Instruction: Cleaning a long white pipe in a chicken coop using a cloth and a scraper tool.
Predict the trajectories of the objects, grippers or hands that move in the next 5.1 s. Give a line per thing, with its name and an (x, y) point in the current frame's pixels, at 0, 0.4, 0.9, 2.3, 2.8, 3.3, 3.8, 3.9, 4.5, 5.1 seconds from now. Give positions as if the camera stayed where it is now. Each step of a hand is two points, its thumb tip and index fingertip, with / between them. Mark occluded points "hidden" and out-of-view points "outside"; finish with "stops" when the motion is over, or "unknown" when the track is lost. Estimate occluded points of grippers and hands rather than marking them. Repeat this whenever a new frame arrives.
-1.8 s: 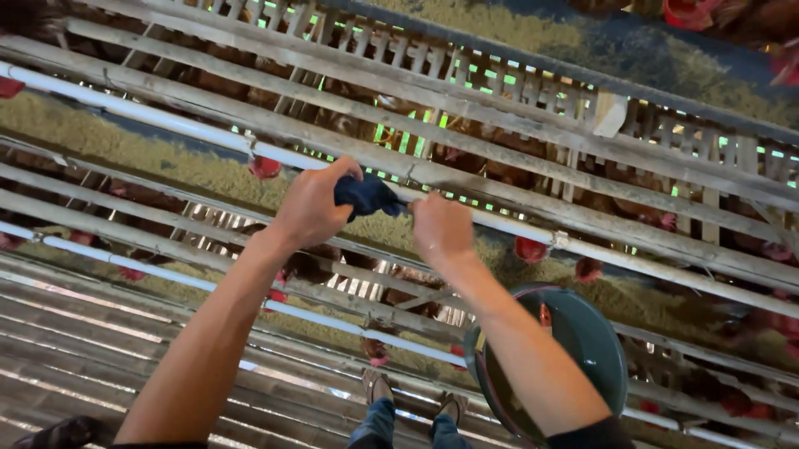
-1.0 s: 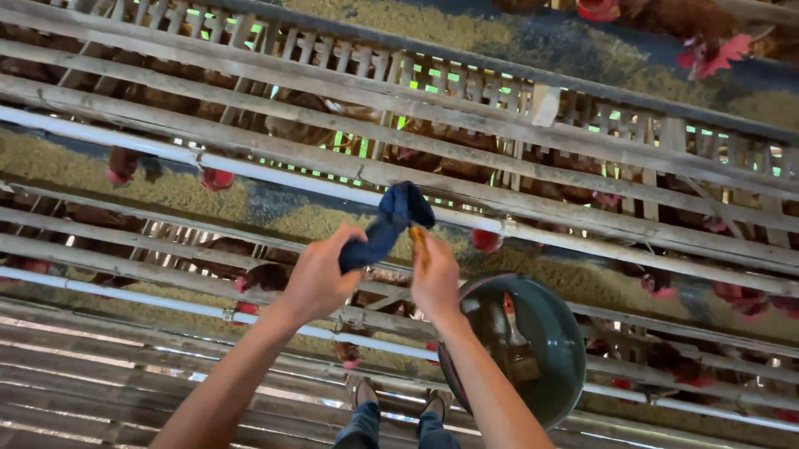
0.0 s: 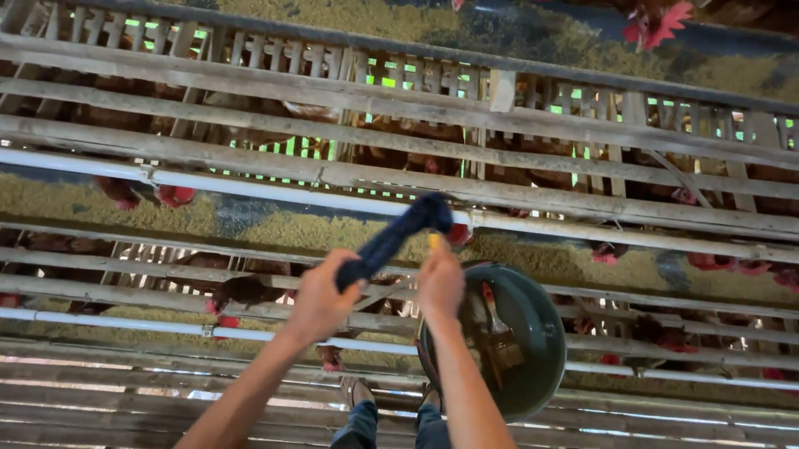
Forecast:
dark blue cloth: (397, 234) (412, 253) (422, 248) (431, 327) (543, 291) (622, 188) (632, 173) (623, 180) (609, 189) (618, 194)
yellow-handled scraper: (434, 241) (438, 243) (462, 239) (472, 289) (540, 311) (558, 373) (575, 351) (571, 334) (567, 323) (564, 319)
left hand: (372, 291)/(370, 263) (398, 306)/(396, 283) (392, 302)/(384, 268) (441, 400)/(470, 332) (522, 270)/(537, 238) (607, 154)/(619, 139) (615, 140)/(640, 118) (611, 142)/(633, 125) (598, 151)/(620, 136) (598, 168)/(614, 157)
right hand: (428, 252)/(431, 240) (435, 253)/(440, 241) (458, 250)/(462, 242) (454, 306)/(458, 284) (540, 302)/(531, 301) (550, 382)/(540, 376) (568, 361)/(554, 349) (564, 344)/(548, 331) (562, 341)/(547, 324) (559, 332)/(543, 318)

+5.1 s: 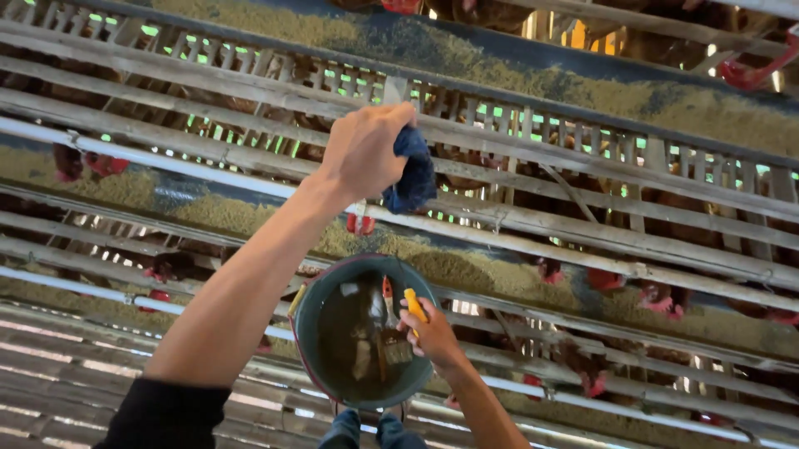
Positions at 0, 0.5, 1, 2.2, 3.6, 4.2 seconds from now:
dark blue cloth: (413, 172) (406, 173) (397, 182) (377, 195) (366, 226) (374, 232)
yellow-handled scraper: (413, 303) (410, 310) (400, 267) (393, 255) (388, 329) (400, 342)
left hand: (394, 147)/(403, 137) (397, 141)/(401, 147) (387, 168)/(395, 150) (363, 188)/(380, 168) (359, 270)/(378, 260) (367, 285)/(384, 268)
right hand: (401, 313)/(399, 302) (398, 319)/(396, 310) (388, 280)/(403, 270) (389, 267)/(397, 249) (387, 342)/(392, 339) (405, 348)/(405, 353)

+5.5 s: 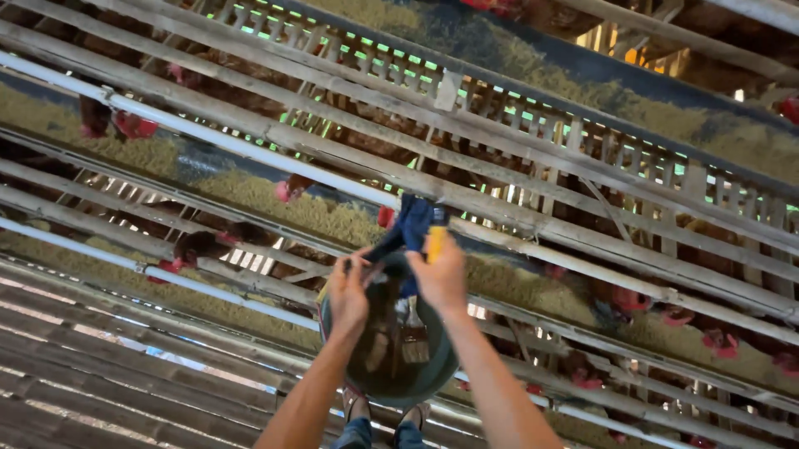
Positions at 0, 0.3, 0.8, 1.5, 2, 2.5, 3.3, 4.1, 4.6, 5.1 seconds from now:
dark blue cloth: (409, 227) (414, 227) (421, 235) (414, 230) (435, 243) (447, 250) (454, 232) (463, 245) (450, 235) (480, 241)
yellow-handled scraper: (436, 238) (419, 262) (438, 259) (420, 255) (453, 293) (470, 319) (468, 280) (488, 308) (455, 280) (517, 302)
left hand: (355, 255)/(367, 265) (332, 255)/(348, 263) (383, 270)/(389, 274) (357, 278)/(362, 283) (417, 279)/(423, 282) (425, 258)/(431, 261) (410, 178)/(419, 186) (425, 192)/(433, 185) (395, 202)/(398, 204) (475, 235)/(480, 244)
right hand: (404, 253)/(420, 242) (408, 266)/(416, 263) (420, 266)/(432, 269) (402, 259)/(413, 260) (439, 299)/(444, 300) (454, 322)/(459, 327) (456, 283)/(460, 289) (478, 310)/(476, 310) (445, 285)/(442, 280) (510, 310)/(509, 303)

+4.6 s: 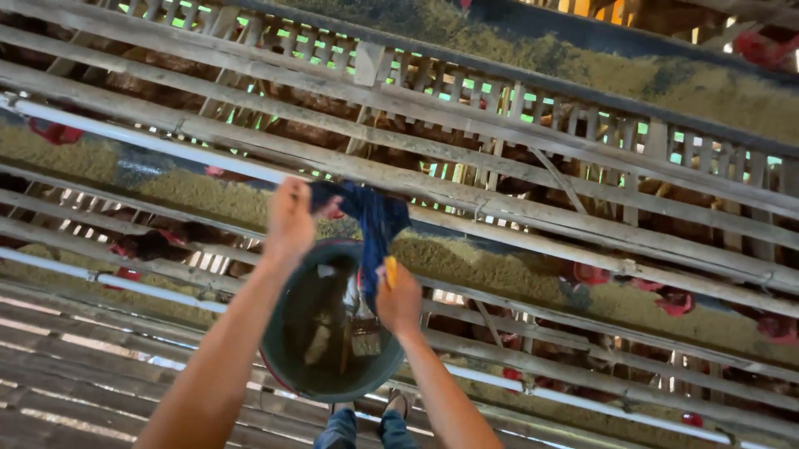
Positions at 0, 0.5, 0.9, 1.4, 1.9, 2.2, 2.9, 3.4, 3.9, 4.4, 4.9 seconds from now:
dark blue cloth: (376, 222) (416, 226) (388, 215) (384, 220) (442, 236) (417, 223) (431, 242) (432, 243) (363, 217) (442, 249) (433, 241)
yellow-handled scraper: (391, 269) (464, 288) (388, 257) (415, 265) (477, 300) (404, 263) (465, 308) (442, 294) (361, 261) (485, 325) (430, 298)
left hand: (304, 191)/(306, 193) (403, 220)/(411, 229) (284, 181)/(294, 187) (310, 181)/(306, 196) (411, 229)/(418, 232) (324, 193)/(335, 200) (390, 224)/(397, 230) (394, 291)/(399, 296) (252, 229)/(259, 235) (406, 258)/(421, 250) (351, 265)/(356, 259)
right hand: (380, 276)/(377, 270) (457, 296)/(456, 289) (375, 259)/(375, 250) (417, 269)/(409, 268) (468, 309)/(468, 301) (392, 272)/(393, 266) (461, 309)/(457, 308) (430, 290)/(430, 289) (363, 268)/(359, 260) (477, 329)/(477, 322) (413, 296)/(413, 291)

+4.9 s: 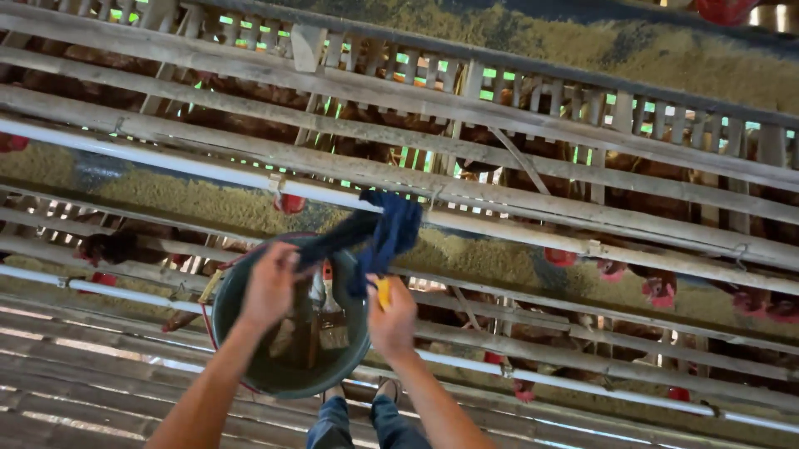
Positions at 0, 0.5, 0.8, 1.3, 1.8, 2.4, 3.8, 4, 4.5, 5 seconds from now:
dark blue cloth: (385, 231) (361, 225) (418, 235) (385, 227) (391, 231) (389, 233) (381, 226) (385, 235) (408, 238) (409, 237)
yellow-handled scraper: (383, 289) (408, 313) (466, 317) (391, 286) (449, 311) (397, 301) (402, 254) (418, 294) (417, 289) (428, 310)
left hand: (299, 258)/(304, 253) (302, 243)/(305, 241) (402, 239)/(403, 253) (274, 245)/(283, 246) (340, 241)/(354, 243) (315, 263)/(315, 263) (305, 268)/(314, 267) (304, 269)/(314, 267) (393, 276)/(402, 276) (379, 215)/(386, 215)
right hand: (365, 288)/(365, 283) (390, 314)/(391, 310) (460, 320)/(458, 315) (373, 282)/(373, 273) (438, 309)/(437, 306) (377, 298)/(379, 292) (383, 251)/(380, 245) (404, 296)/(396, 287) (397, 286)/(399, 290) (414, 307)/(415, 318)

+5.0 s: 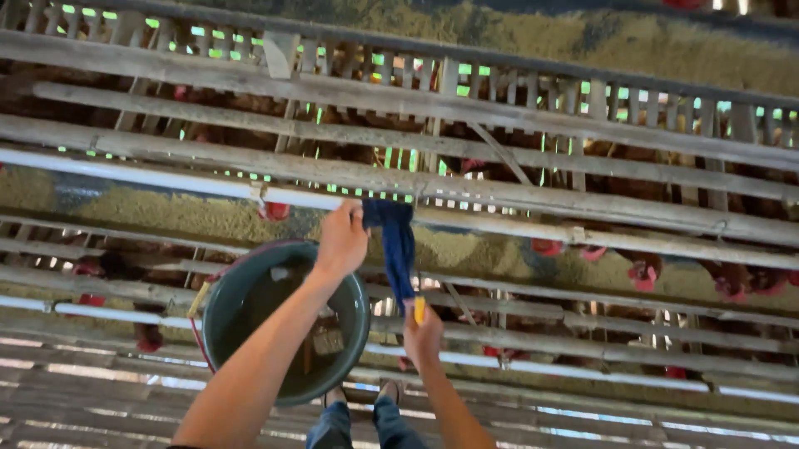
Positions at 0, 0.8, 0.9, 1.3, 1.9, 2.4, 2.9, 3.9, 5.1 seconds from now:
dark blue cloth: (395, 237) (383, 233) (378, 230) (377, 232) (330, 212) (386, 239) (412, 250) (274, 219) (265, 226)
yellow-handled scraper: (419, 308) (393, 314) (390, 293) (407, 308) (357, 271) (448, 316) (452, 333) (238, 267) (282, 310)
left hand: (362, 217)/(369, 216) (325, 218)/(333, 209) (304, 195)/(320, 204) (321, 230)/(325, 235) (199, 224)/(204, 217) (360, 246)/(366, 240) (399, 273)/(410, 261) (194, 264)/(191, 262) (204, 221)/(220, 217)
right hand: (406, 306)/(407, 317) (383, 313)/(385, 318) (377, 290)/(379, 292) (400, 305)/(406, 306) (347, 274)/(350, 274) (442, 320)/(435, 314) (440, 326)/(448, 345) (227, 265)/(228, 260) (273, 317)/(263, 314)

